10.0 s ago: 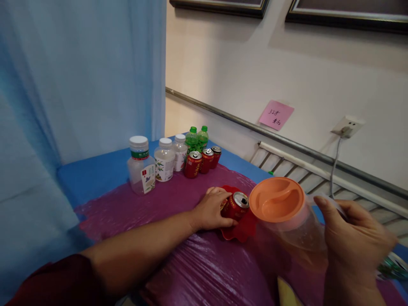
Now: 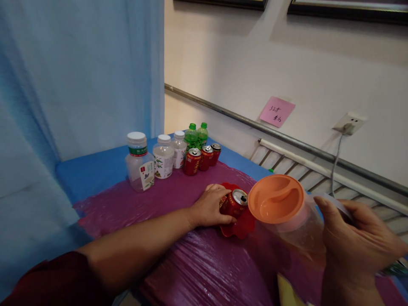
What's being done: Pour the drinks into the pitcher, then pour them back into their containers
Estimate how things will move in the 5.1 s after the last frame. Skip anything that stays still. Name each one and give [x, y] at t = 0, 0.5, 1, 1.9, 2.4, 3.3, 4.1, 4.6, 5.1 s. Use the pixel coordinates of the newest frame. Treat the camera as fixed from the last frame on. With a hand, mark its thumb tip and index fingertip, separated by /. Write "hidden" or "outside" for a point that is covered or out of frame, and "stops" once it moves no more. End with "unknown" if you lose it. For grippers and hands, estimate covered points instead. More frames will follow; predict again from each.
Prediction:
clear pitcher with orange lid: [291, 223] [291, 223] [290, 223] [282, 201] [285, 201] [290, 200] stops
red drink can: [234, 204] [234, 204] [234, 204] [230, 201] [228, 199] [229, 199] [335, 250] [406, 279] [398, 271]
left hand: [235, 225]/[236, 197] [235, 225]/[236, 197] [235, 225]/[236, 197] [234, 219]/[233, 193] [232, 214]/[232, 190] [235, 212]/[235, 192] [231, 197]/[231, 177] [231, 191]/[230, 179] [229, 192]/[230, 180]
right hand: [317, 197]/[327, 208] [314, 196]/[325, 207] [314, 195]/[324, 206] [332, 193]/[321, 205] unknown

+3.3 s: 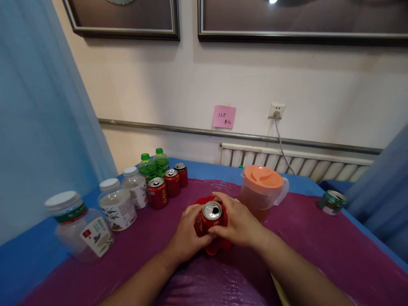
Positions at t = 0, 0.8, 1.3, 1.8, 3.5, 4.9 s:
red drink can: [208, 219] [299, 223] [355, 213] [350, 210] [354, 219] [354, 219]
red drink can: [157, 193] [157, 193] [157, 193] [157, 193] [176, 184] [208, 215]
left hand: [216, 231]/[211, 209] [209, 216]/[204, 196] [207, 211]/[204, 198] [206, 211]/[204, 199] [202, 217]/[202, 215] [210, 227]/[205, 202]
right hand: [212, 231]/[212, 195] [303, 224]/[316, 199] [351, 204]/[373, 202] [343, 202]/[367, 200] [177, 190]/[184, 170] [206, 223]/[217, 193]

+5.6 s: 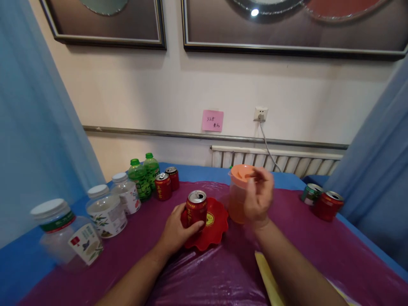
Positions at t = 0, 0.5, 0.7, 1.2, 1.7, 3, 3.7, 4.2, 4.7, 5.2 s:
clear pitcher with orange lid: [240, 195] [244, 194] [245, 194] [251, 196] [253, 204] [253, 211] stops
red drink can: [196, 210] [197, 210] [198, 211] [200, 213] [204, 218] [207, 223] stops
left hand: [201, 221]/[194, 205] [202, 221]/[195, 206] [203, 222]/[196, 205] [205, 227]/[198, 206] [209, 237]/[203, 216] [212, 243]/[205, 220] stops

